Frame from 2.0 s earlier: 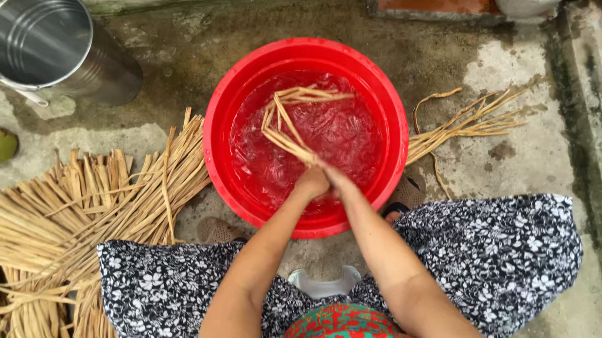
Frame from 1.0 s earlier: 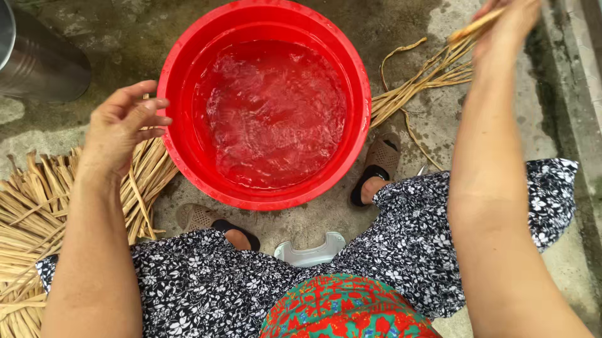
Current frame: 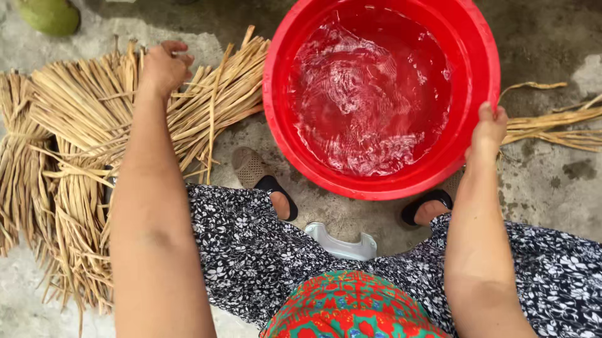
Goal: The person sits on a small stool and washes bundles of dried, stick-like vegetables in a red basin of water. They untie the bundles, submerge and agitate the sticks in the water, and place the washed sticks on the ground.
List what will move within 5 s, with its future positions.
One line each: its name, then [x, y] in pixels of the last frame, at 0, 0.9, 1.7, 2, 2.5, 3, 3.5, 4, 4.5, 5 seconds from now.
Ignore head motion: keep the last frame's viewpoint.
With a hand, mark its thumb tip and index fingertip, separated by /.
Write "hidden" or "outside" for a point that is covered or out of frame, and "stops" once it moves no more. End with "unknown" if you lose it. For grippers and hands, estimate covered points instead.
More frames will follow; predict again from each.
bunch of dried tan stalks: hidden [195, 110] [202, 25] [310, 49] [325, 74] [347, 57] [372, 72] [393, 85] [392, 112] [402, 88]
left hand: [192, 54]/[189, 43] [224, 103]/[202, 73] [200, 24]/[197, 21] [322, 58]/[337, 42] [323, 119]/[316, 119] [337, 131]/[334, 124] [369, 126]/[352, 99] [366, 127]/[356, 122] [325, 131]/[323, 128] [359, 145]/[348, 145]
right hand: [490, 94]/[498, 95] [458, 111]/[520, 110] [447, 96]/[515, 93] [451, 100]/[511, 92] [348, 121]/[388, 88] [384, 106]/[392, 102] [352, 94]/[339, 102] [369, 83]/[354, 86] [511, 73]/[463, 79] [390, 83]/[381, 81]

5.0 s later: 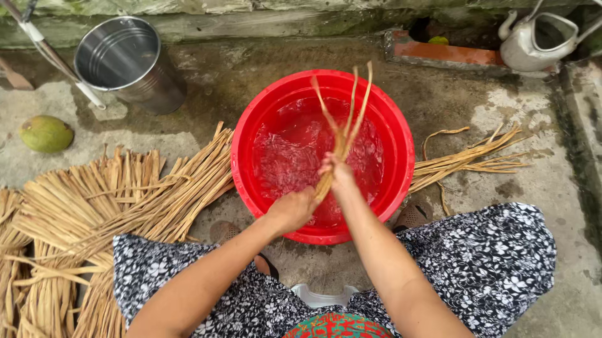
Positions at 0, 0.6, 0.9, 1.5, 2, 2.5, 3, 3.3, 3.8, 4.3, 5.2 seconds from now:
bunch of dried tan stalks: [340, 148] [317, 131] [343, 152] [316, 139] [333, 181] [319, 152] [323, 162] [326, 155] [332, 165] [342, 159] [355, 176]
left hand: [317, 197]/[310, 200] [282, 175]/[282, 174] [314, 205]/[305, 206] [279, 171]/[277, 177] [272, 212]/[273, 220] [303, 202]/[298, 206] [268, 189]/[269, 194] [286, 184]/[282, 180] [289, 191]/[284, 192] [340, 209]/[338, 207] [344, 212]/[338, 218]
right hand: [330, 146]/[323, 146] [310, 134]/[293, 140] [341, 138]/[332, 139] [314, 138]/[299, 145] [408, 129]/[399, 121] [309, 155]/[302, 157] [375, 141]/[365, 146] [289, 198]/[303, 181] [351, 171]/[367, 174] [325, 173]/[320, 170] [365, 134]/[354, 139]

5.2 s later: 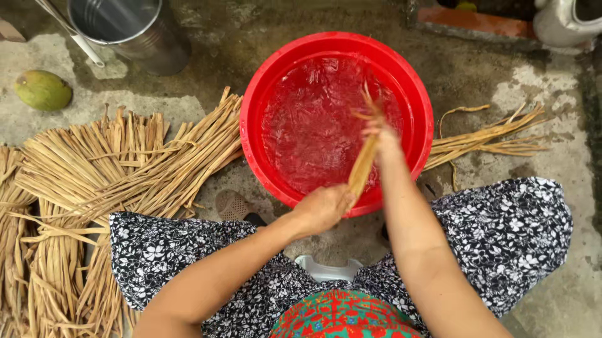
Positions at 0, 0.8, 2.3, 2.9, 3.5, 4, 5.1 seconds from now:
bunch of dried tan stalks: [365, 155] [369, 157] [271, 95] [309, 111] [316, 124] [313, 133] hidden
left hand: [352, 193]/[345, 198] [319, 200]/[325, 194] [273, 80]/[288, 89] [331, 125]/[325, 110] [328, 160]/[313, 164] [307, 159]/[308, 163] [304, 155]/[306, 152]
right hand: [378, 111]/[367, 115] [421, 98]/[414, 89] [304, 133]/[292, 146] [321, 156]/[312, 154] [322, 161]/[322, 155] [319, 179]/[319, 180] unknown

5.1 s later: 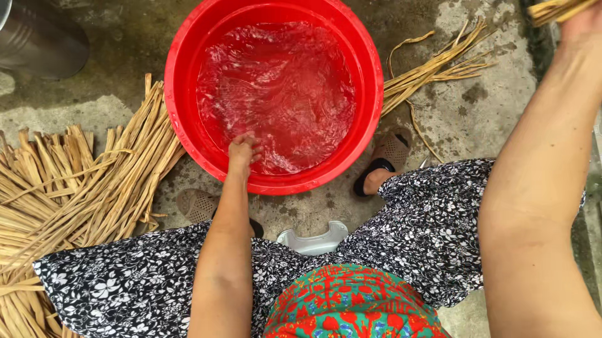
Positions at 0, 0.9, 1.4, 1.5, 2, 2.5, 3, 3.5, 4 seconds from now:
bunch of dried tan stalks: hidden hidden hidden hidden [132, 168] [100, 91] [243, 39] [262, 71] [291, 79]
left hand: [255, 127]/[257, 123] [150, 98]/[149, 94] [154, 156]/[131, 151] [165, 167]/[135, 152] [161, 163]/[136, 161] [123, 87]/[122, 78] [272, 113]/[279, 79] [242, 139]/[240, 123] [275, 119]/[256, 118]

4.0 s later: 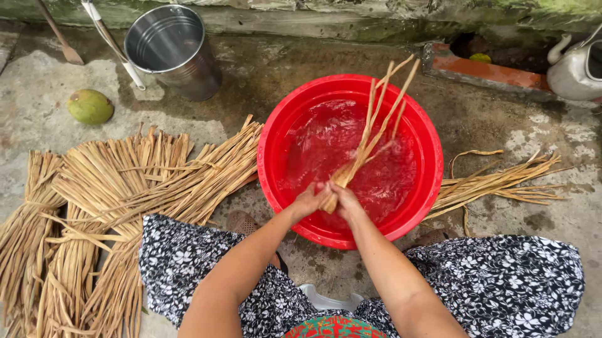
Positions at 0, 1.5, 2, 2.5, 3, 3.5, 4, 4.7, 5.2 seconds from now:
bunch of dried tan stalks: [362, 155] [355, 180] [334, 136] [366, 193] [328, 155] [338, 183] [330, 163] [309, 150] [355, 194]
left hand: [337, 183]/[320, 176] [343, 208]/[334, 207] [302, 167]/[306, 166] [329, 210]/[336, 204] [319, 195]/[317, 183] [298, 189]/[308, 186] [325, 201]/[318, 197] [293, 179]/[294, 175] [326, 217]/[328, 215]
right hand: [323, 168]/[315, 171] [351, 151]/[349, 150] [379, 139]/[344, 150] [397, 154]/[396, 144] [320, 153]/[310, 158] [412, 167]/[403, 162] [319, 157]/[313, 158] [360, 155]/[335, 166] [381, 154]/[381, 153]

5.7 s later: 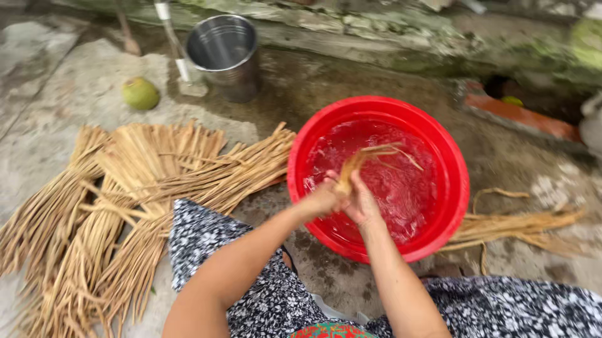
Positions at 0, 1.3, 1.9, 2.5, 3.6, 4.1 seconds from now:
bunch of dried tan stalks: [353, 167] [380, 180] [393, 185] [391, 187] [581, 210] [515, 230]
left hand: [349, 196]/[349, 193] [350, 207]/[358, 196] [337, 210]/[337, 198] [364, 249]/[365, 244] [298, 146]/[300, 135] [286, 155]/[288, 144]
right hand: [359, 160]/[338, 160] [413, 184]/[396, 184] [351, 209]/[364, 195] [354, 204]/[349, 215] outside [446, 221]/[440, 222]

